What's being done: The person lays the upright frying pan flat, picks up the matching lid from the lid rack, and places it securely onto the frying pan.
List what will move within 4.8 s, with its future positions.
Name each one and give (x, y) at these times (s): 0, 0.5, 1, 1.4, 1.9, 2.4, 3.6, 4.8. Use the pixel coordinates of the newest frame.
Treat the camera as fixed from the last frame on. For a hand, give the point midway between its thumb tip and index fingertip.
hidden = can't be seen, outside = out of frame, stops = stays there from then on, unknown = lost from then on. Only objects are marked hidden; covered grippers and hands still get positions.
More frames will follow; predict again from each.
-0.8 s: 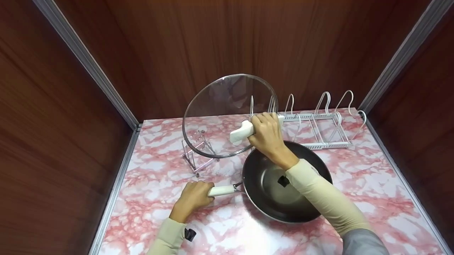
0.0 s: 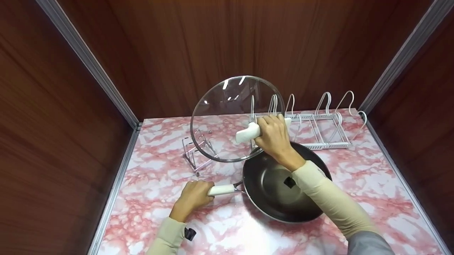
glass lid with white handle: (238, 119) (243, 120) (248, 123) (251, 126) (256, 128) (259, 133) (269, 142) (281, 151)
right hand: (263, 127) (268, 127) (271, 129) (275, 131) (282, 133) (284, 135) (294, 142) (306, 150)

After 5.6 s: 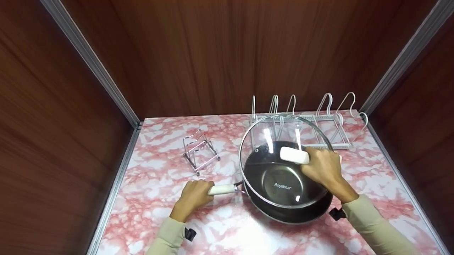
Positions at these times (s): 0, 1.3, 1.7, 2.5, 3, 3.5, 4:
glass lid with white handle: (287, 161) (288, 173) (287, 176) (288, 179) stops
right hand: (311, 158) (312, 168) (311, 171) (309, 174) (307, 175) stops

